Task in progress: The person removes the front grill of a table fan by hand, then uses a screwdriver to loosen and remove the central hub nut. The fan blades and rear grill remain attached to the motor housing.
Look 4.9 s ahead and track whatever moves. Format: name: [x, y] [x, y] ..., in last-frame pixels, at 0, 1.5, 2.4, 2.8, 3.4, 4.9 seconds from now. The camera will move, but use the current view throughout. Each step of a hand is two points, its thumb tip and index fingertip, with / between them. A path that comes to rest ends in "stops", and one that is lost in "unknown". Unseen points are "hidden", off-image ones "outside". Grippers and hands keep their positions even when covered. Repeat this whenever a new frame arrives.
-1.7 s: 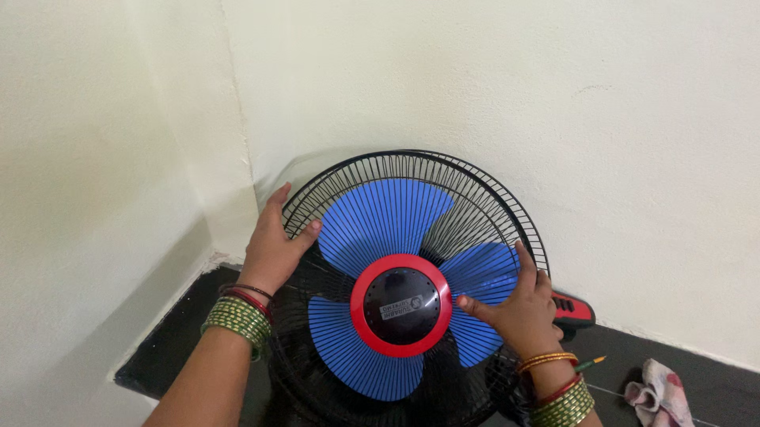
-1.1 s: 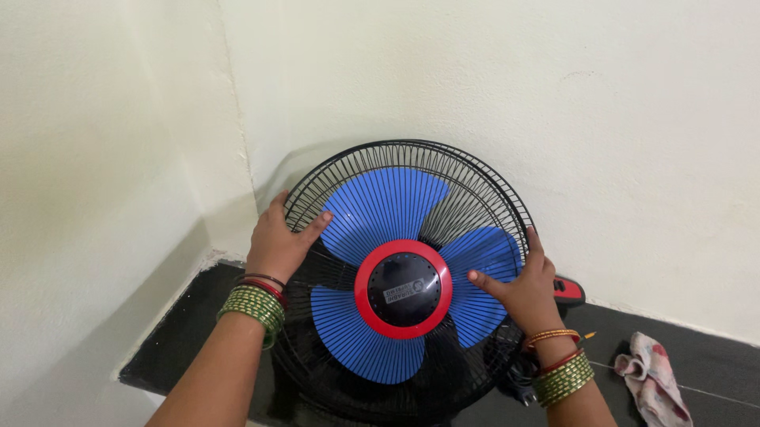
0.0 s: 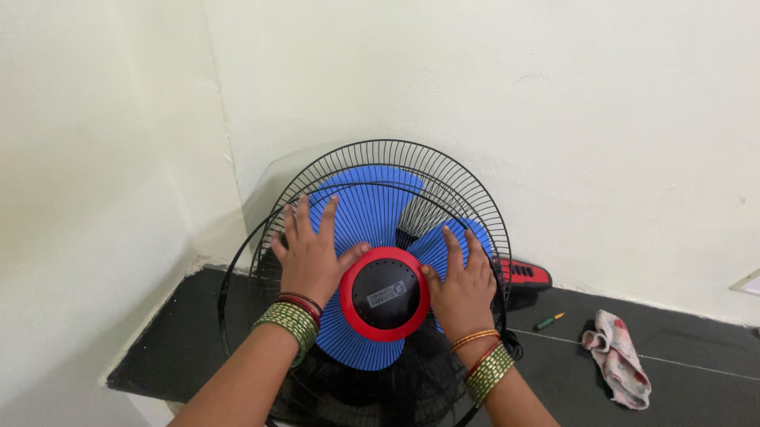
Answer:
black front fan grill with red-ringed center cap: [385, 293] [397, 299] [391, 291] [392, 266] [395, 275] [395, 297]
left hand: [370, 244]/[330, 197] [318, 228]/[279, 219] [329, 217]/[267, 214] [330, 186]/[267, 182] [334, 209]/[277, 200] [310, 220]/[260, 225]
right hand: [425, 267]/[451, 228] [450, 267]/[503, 230] [441, 265]/[500, 220] [448, 245]/[516, 198] [450, 254]/[504, 212] [472, 261]/[518, 236]

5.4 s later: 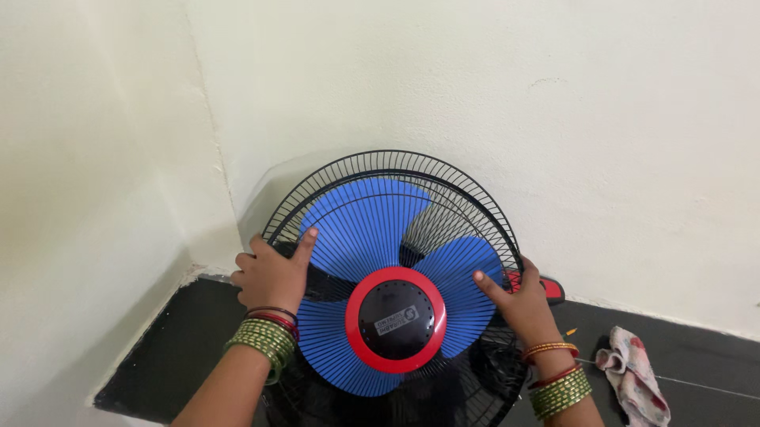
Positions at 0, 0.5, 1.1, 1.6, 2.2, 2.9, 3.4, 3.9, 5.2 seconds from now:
black front fan grill with red-ringed center cap: [395, 319] [389, 310] [392, 285] [395, 291] [394, 294] [397, 295] [427, 303] stops
left hand: [317, 233]/[254, 241] [331, 231]/[270, 237] [333, 203]/[262, 194] [335, 218]/[275, 199] [332, 218]/[261, 196] [399, 228]/[343, 171] [432, 236]/[399, 178] [497, 216]/[491, 168] [569, 276]/[565, 233]
right hand: [479, 278]/[519, 262] [470, 269]/[533, 248] [485, 251]/[542, 226] [482, 264]/[545, 245] [489, 265]/[554, 245] [474, 240]/[516, 212] [457, 253]/[498, 212] [529, 236]/[547, 198] [557, 282]/[568, 240]

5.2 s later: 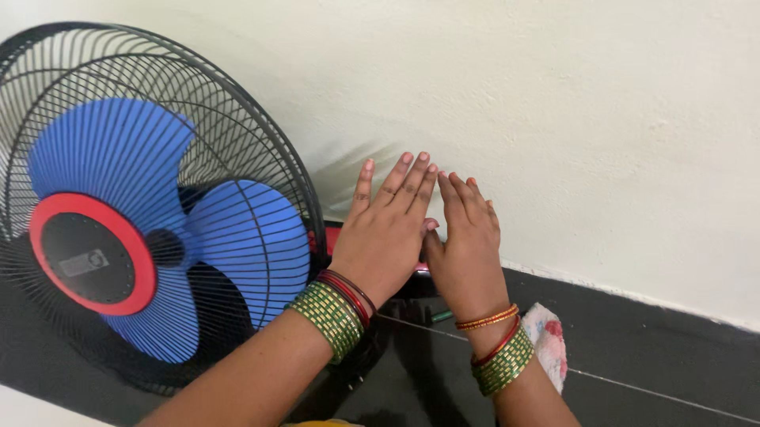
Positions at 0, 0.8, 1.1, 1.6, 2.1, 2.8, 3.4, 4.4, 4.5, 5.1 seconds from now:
left hand: [431, 223]/[431, 167] [425, 245]/[413, 189] [425, 222]/[415, 162] [456, 202]/[444, 132] [454, 196]/[445, 119] [385, 151]/[359, 65] [243, 138]/[200, 48] [168, 194]/[114, 111] [175, 201]/[125, 119] [263, 234]/[234, 150]
right hand: [429, 230]/[444, 179] [430, 240]/[453, 196] [429, 231]/[455, 185] [454, 210]/[487, 162] [452, 209]/[483, 157] [397, 188]/[439, 132] [272, 181]/[310, 116] [167, 245]/[188, 170] [175, 255]/[195, 180] [266, 278]/[292, 213]

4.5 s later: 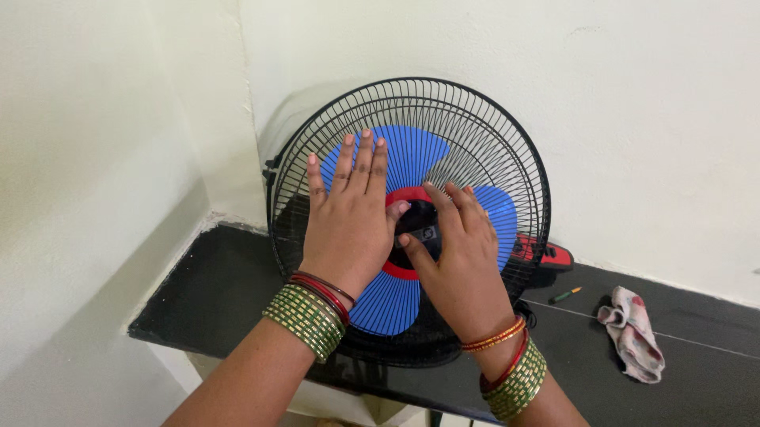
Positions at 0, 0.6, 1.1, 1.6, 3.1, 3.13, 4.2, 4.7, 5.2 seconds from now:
left hand: [404, 201]/[377, 140] [467, 227]/[452, 166] [543, 235]/[539, 174] [588, 239]/[593, 183] [617, 280]/[612, 234] [618, 280]/[613, 235] [644, 304]/[643, 263] [601, 290]/[595, 248] [577, 279]/[567, 272]
right hand: [406, 241]/[431, 186] [464, 260]/[492, 212] [535, 264]/[560, 217] [579, 262]/[605, 216] [616, 284]/[640, 245] [616, 286]/[641, 247] [638, 312]/[660, 276] [602, 295]/[615, 259] [587, 289]/[591, 260]

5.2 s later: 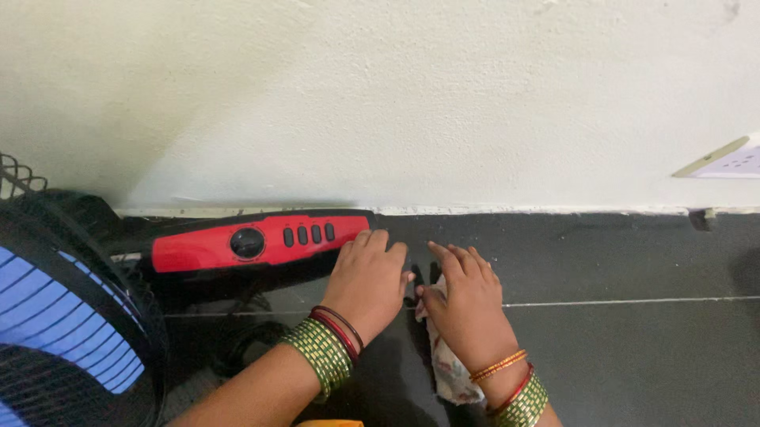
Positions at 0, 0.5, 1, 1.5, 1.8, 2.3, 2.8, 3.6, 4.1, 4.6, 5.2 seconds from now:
small green and orange screwdriver: hidden hidden hidden [409, 263] [419, 281] [393, 375] outside hidden hidden hidden hidden
left hand: [405, 279]/[396, 267] [396, 269]/[398, 264] [398, 271]/[397, 273] [406, 274]/[390, 272] [419, 276]/[404, 271] [425, 298]/[410, 300] [376, 304]/[382, 302] unknown
right hand: [426, 289]/[433, 243] [432, 278]/[434, 263] [435, 275]/[436, 260] [428, 276]/[426, 265] [421, 303]/[426, 261] [422, 320]/[430, 277] [406, 341]/[417, 298] outside unknown

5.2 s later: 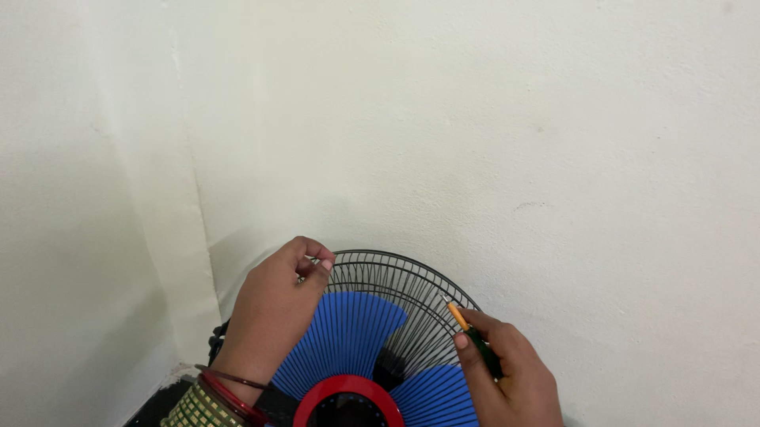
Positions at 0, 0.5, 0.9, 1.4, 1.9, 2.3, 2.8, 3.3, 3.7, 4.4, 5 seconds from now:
small green and orange screwdriver: [473, 334] [401, 310] [361, 313] [323, 320] [281, 315] [293, 319] [332, 341] [370, 350] [473, 376] [578, 410] outside
left hand: [332, 261]/[327, 264] [266, 253]/[268, 254] [246, 273]/[248, 275] [244, 288]/[246, 291] [252, 321]/[258, 315] [261, 317]/[262, 300] [294, 313]/[294, 293] [338, 313]/[336, 301] [445, 340]/[441, 334] [566, 382]/[564, 388] outside/[557, 412]
right hand: [456, 328]/[466, 313] [388, 311]/[399, 294] [348, 315]/[355, 302] [307, 322]/[319, 303] [288, 325]/[276, 306] [289, 328]/[286, 307] [317, 353]/[332, 321] [364, 362]/[376, 333] [477, 385]/[478, 354] [585, 423]/[583, 399] outside

